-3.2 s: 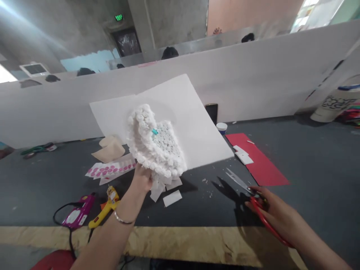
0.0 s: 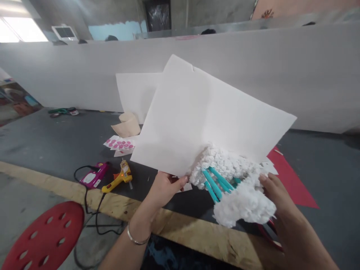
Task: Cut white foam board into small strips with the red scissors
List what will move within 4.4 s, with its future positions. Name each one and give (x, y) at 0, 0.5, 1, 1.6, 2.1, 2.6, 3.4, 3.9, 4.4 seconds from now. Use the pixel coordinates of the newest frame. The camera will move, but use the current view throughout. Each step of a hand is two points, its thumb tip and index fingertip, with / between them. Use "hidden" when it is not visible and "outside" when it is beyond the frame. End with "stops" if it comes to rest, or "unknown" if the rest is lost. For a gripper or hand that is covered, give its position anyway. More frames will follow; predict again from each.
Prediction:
white foam board sheet: (205, 124) (209, 127) (208, 127) (200, 132) (175, 133) (143, 134) (125, 137) (146, 137) (159, 135)
scissors with red and yellow handles: (270, 227) (270, 227) (270, 227) (270, 227) (270, 227) (270, 227) (270, 227) (259, 197) (229, 211)
white fluffy craft model with teal rods: hidden (207, 185) (220, 177) (234, 174) (218, 172) (220, 158) (224, 139) stops
left hand: (191, 179)/(187, 178) (188, 181)/(187, 180) (187, 179)/(188, 178) (189, 180)/(187, 182) (179, 169)/(176, 169) (161, 161)/(158, 163) (154, 163)/(151, 165) (169, 164)/(167, 167) (177, 165)/(177, 169)

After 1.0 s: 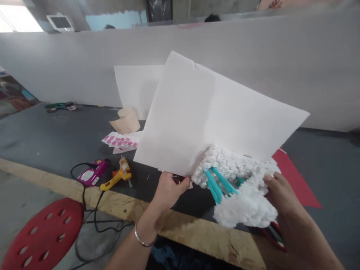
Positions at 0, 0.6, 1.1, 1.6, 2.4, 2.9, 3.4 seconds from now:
white foam board sheet: (211, 124) (202, 129) (176, 129) (143, 131) (124, 133) (146, 134) (160, 132)
scissors with red and yellow handles: (273, 229) (273, 229) (273, 229) (273, 229) (273, 229) (264, 198) (234, 215)
white fluffy craft model with teal rods: (236, 186) (249, 180) (225, 174) (228, 158) (232, 137) stops
left hand: (188, 178)/(190, 177) (190, 179)/(188, 182) (180, 168)/(177, 168) (161, 159)/(158, 161) (154, 161)/(151, 163) (170, 163)/(167, 165) (178, 163)/(179, 167)
right hand: (253, 175)/(259, 180) (255, 171)/(250, 172) (243, 169)/(240, 171) unknown

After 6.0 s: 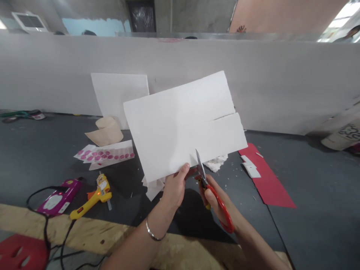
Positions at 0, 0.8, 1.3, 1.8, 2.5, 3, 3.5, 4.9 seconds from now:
left hand: (188, 163)/(185, 159) (189, 165)/(187, 161) (190, 165)/(187, 160) (189, 165)/(187, 161) (189, 165)/(189, 163) (190, 165)/(189, 163) (190, 165)/(189, 164) (154, 155)/(152, 147)
right hand: (204, 188)/(196, 177) (205, 189)/(196, 176) (204, 190)/(196, 179) (204, 190)/(196, 179) (201, 190)/(197, 182) (201, 191)/(197, 181) (202, 190)/(197, 183) (205, 190)/(197, 185)

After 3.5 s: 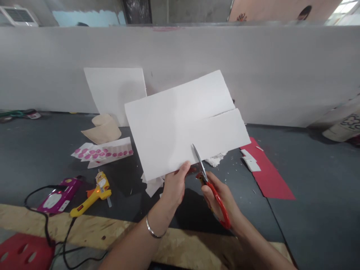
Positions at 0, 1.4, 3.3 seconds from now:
white foam board sheet: (187, 124) (180, 125) (182, 140)
left hand: (189, 161)/(188, 160) (151, 151)/(149, 143) (153, 161)/(153, 154)
right hand: (201, 185)/(196, 178) (204, 185)/(196, 181) (201, 187)/(189, 188)

